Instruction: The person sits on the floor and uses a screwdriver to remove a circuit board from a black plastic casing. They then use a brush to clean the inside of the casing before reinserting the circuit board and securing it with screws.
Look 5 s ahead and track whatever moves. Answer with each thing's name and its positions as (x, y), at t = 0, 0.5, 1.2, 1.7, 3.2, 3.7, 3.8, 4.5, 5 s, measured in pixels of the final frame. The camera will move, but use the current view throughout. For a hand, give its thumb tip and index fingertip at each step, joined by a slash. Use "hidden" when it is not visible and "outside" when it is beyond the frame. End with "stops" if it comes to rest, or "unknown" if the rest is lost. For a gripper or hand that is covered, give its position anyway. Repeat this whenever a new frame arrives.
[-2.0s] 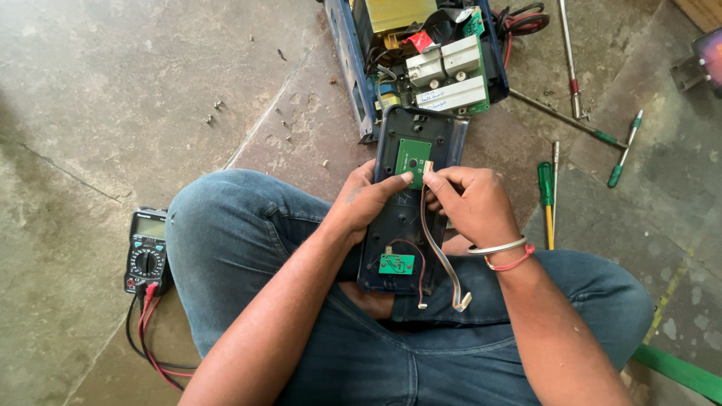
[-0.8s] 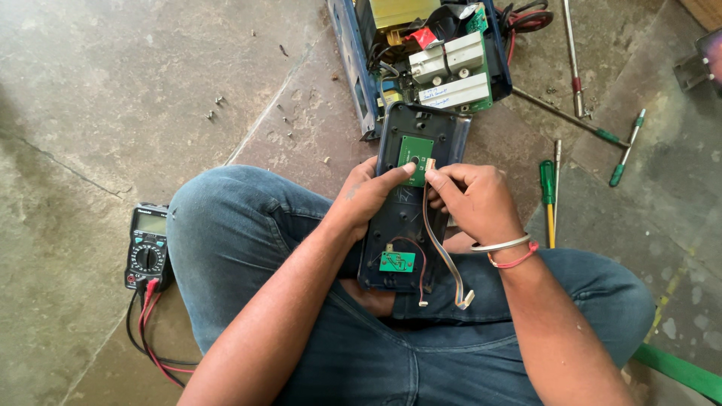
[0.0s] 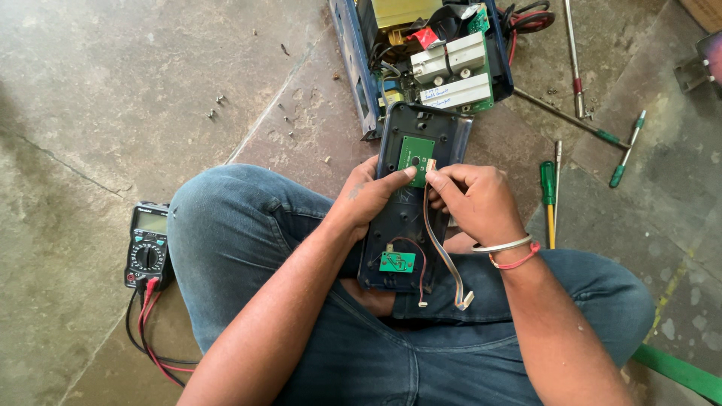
black plastic casing panel: (412, 203) (410, 198) (457, 224) (459, 227) (409, 221) stops
green circuit board with ribbon cable: (415, 161) (416, 155) (450, 163) (468, 168) (430, 184) stops
small metal screw: (287, 118) (287, 118) (287, 118) (279, 133) (428, 150) (417, 152) (417, 154) hidden hidden
left hand: (412, 172)/(410, 162) (412, 168)/(409, 158) (441, 182)/(439, 186) (445, 191)/(441, 189) (425, 190)/(425, 180) stops
right hand: (431, 175)/(428, 181) (439, 153)/(446, 152) (287, 118)/(292, 111) (281, 118)/(286, 114) (434, 158)/(437, 149) (427, 162)/(427, 150) (426, 164)/(428, 153) stops

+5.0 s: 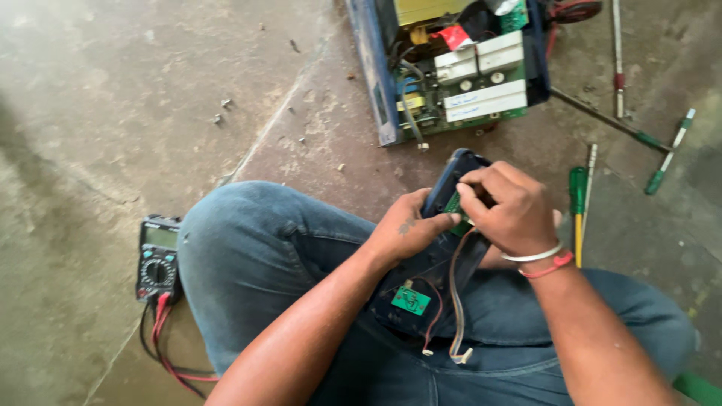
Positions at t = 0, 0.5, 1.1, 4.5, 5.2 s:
black plastic casing panel: (438, 248) (437, 249) (435, 249) (502, 189) (467, 250)
green circuit board with ribbon cable: (457, 211) (456, 210) (455, 213) (501, 192) (477, 197)
left hand: (457, 219)/(451, 204) (456, 218)/(449, 204) (454, 217)/(445, 202) (486, 210)/(481, 199) (475, 207)/(472, 197)
right hand: (462, 187)/(469, 181) (465, 186)/(468, 180) (459, 183)/(470, 184) (533, 180)/(519, 173) (491, 258)/(488, 247)

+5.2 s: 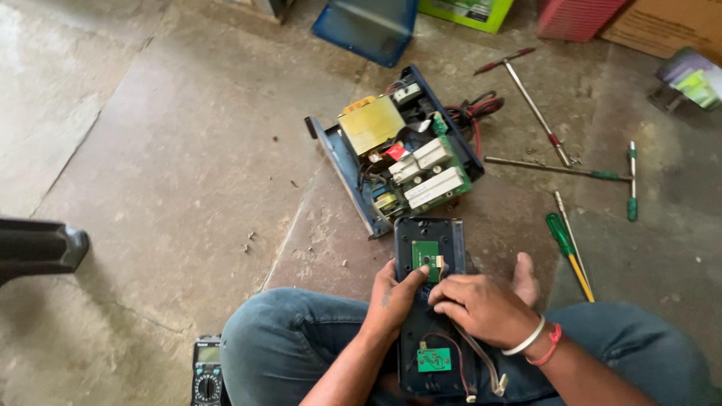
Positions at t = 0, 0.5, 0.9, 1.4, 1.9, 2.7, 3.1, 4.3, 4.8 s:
black plastic casing panel: (431, 307) (427, 307) (426, 311) (425, 307) (412, 292) (423, 313) (416, 313) (415, 245) (421, 226)
green circuit board with ribbon cable: (425, 259) (423, 259) (423, 261) (422, 259) (400, 249) (413, 261) (408, 262) (410, 245) (420, 238)
left hand: (424, 268)/(424, 260) (420, 270)/(418, 261) (420, 271)/(421, 262) (419, 269)/(416, 260) (400, 260)/(397, 252) (413, 271)/(410, 261) (408, 273)/(405, 263) (410, 259)/(409, 252) (418, 251)/(416, 243)
right hand: (438, 306)/(437, 298) (442, 289)/(437, 280) (433, 290)/(427, 281) (427, 292)/(427, 284) (421, 331)/(424, 318) (430, 288)/(427, 279) (427, 290)/(421, 281) (441, 258)/(437, 248) unknown

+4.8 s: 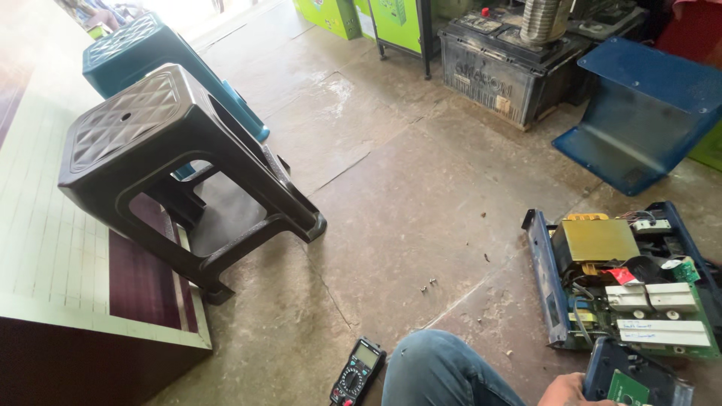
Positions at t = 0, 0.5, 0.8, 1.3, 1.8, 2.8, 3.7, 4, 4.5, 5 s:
black plastic casing panel: (634, 378) (651, 385) (646, 387) (649, 402) outside outside outside outside stops
green circuit board with ribbon cable: (627, 390) (643, 396) (639, 397) (643, 400) (630, 405) (628, 404) (625, 403) stops
left hand: (622, 403)/(617, 394) outside/(631, 405) outside/(630, 405) outside/(635, 403) outside/(626, 405) outside/(617, 404) outside/(615, 401) stops

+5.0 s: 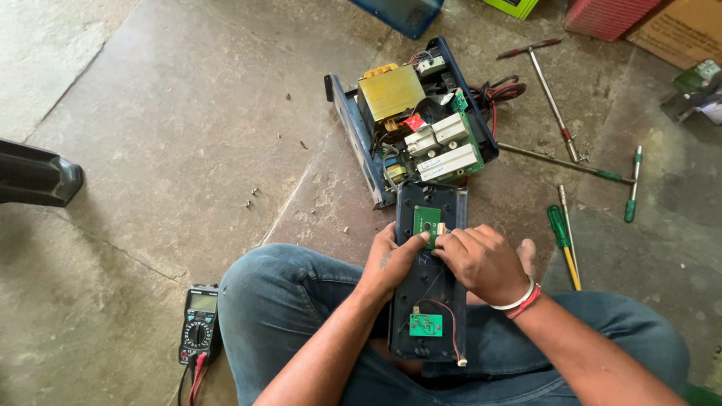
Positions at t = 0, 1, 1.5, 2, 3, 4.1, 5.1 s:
black plastic casing panel: (429, 274) (461, 290) (467, 290) (443, 298) (434, 280) stops
green circuit board with ribbon cable: (426, 226) (469, 249) (474, 249) (455, 259) (445, 238) stops
small metal screw: (314, 211) (314, 211) (312, 215) (476, 229) (458, 226) (453, 220) (451, 218)
left hand: (426, 236)/(422, 227) (443, 250)/(444, 240) (449, 253)/(453, 247) (450, 268)/(439, 259) (441, 248)/(440, 239) stops
right hand: (437, 254)/(443, 245) (313, 219)/(313, 205) (307, 215)/(311, 211) (474, 232)/(474, 223) (462, 226)/(460, 220) (456, 219)/(457, 218) (453, 216)/(461, 216)

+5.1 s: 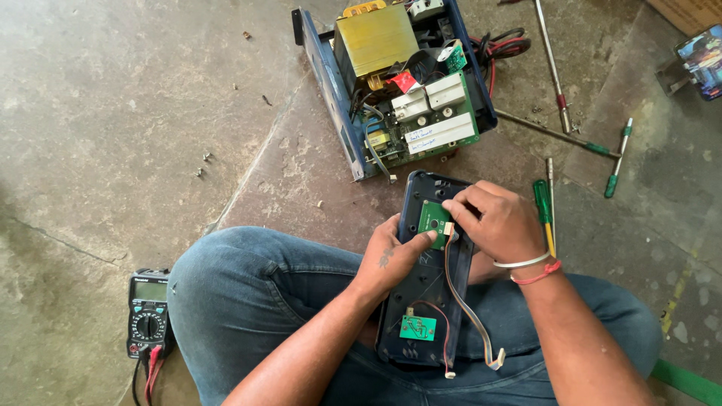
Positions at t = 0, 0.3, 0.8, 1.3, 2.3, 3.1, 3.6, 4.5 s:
black plastic casing panel: (426, 271) (426, 270) (424, 270) (425, 268) (287, 203) (365, 245) (420, 267) (420, 274)
green circuit board with ribbon cable: (433, 223) (433, 224) (432, 223) (431, 223) (255, 155) (354, 189) (421, 219) (425, 219)
left hand: (433, 236)/(428, 221) (432, 235)/(428, 221) (432, 234)/(427, 219) (431, 235)/(426, 219) (256, 175)/(265, 158) (351, 206)/(355, 191) (398, 203)/(425, 216) (410, 209)/(427, 221)
right hand: (449, 204)/(458, 204) (453, 210)/(454, 203) (451, 212)/(453, 202) (448, 211)/(453, 202) (439, 220)/(464, 202) (412, 246)/(419, 243) (492, 228)/(487, 218) (420, 256)/(414, 243)

